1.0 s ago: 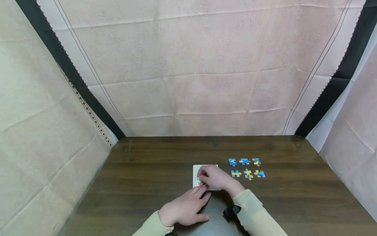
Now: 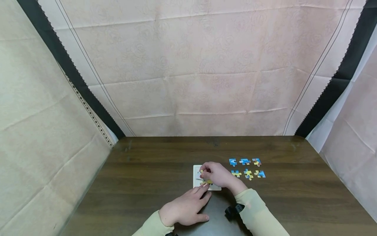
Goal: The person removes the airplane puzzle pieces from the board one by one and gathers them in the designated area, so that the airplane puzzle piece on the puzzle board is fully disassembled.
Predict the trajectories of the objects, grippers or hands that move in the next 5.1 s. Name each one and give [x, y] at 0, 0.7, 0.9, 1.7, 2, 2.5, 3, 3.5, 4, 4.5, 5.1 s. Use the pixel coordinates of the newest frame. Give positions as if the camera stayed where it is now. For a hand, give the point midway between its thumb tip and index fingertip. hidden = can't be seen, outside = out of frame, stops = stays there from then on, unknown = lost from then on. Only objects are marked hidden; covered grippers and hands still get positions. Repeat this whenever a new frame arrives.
white corner puzzle piece with red patch: [201, 175] [211, 173] [213, 174] [221, 177] [226, 179] [233, 182] [239, 186] stops
right hand: [200, 174] [210, 171] [212, 172] [220, 173] [225, 174] [231, 178] [238, 182] [238, 182] [238, 186] [240, 189] [240, 189]

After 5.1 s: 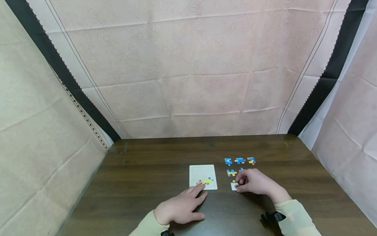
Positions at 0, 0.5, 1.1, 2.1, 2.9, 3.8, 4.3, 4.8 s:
right hand: [235, 187] [238, 176] [203, 178] [202, 180] [202, 180] [200, 181] [201, 178] [209, 176]

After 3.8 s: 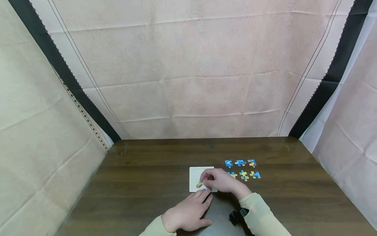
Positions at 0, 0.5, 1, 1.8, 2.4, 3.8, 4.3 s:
white and yellow edge puzzle piece: [201, 186] [202, 184] [209, 182] [244, 187] [248, 189] stops
right hand: [201, 182] [202, 180] [209, 178] [243, 183] [249, 187] stops

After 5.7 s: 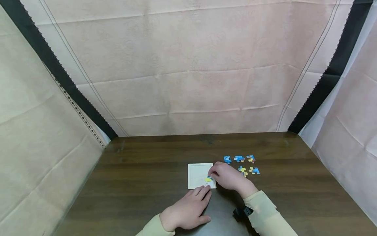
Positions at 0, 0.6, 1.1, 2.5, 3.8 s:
white, yellow and blue corner puzzle piece: [209, 180] [209, 180] [209, 180] [217, 179] [260, 183]
right hand: [209, 177] [207, 176] [207, 178] [215, 175] [257, 178]

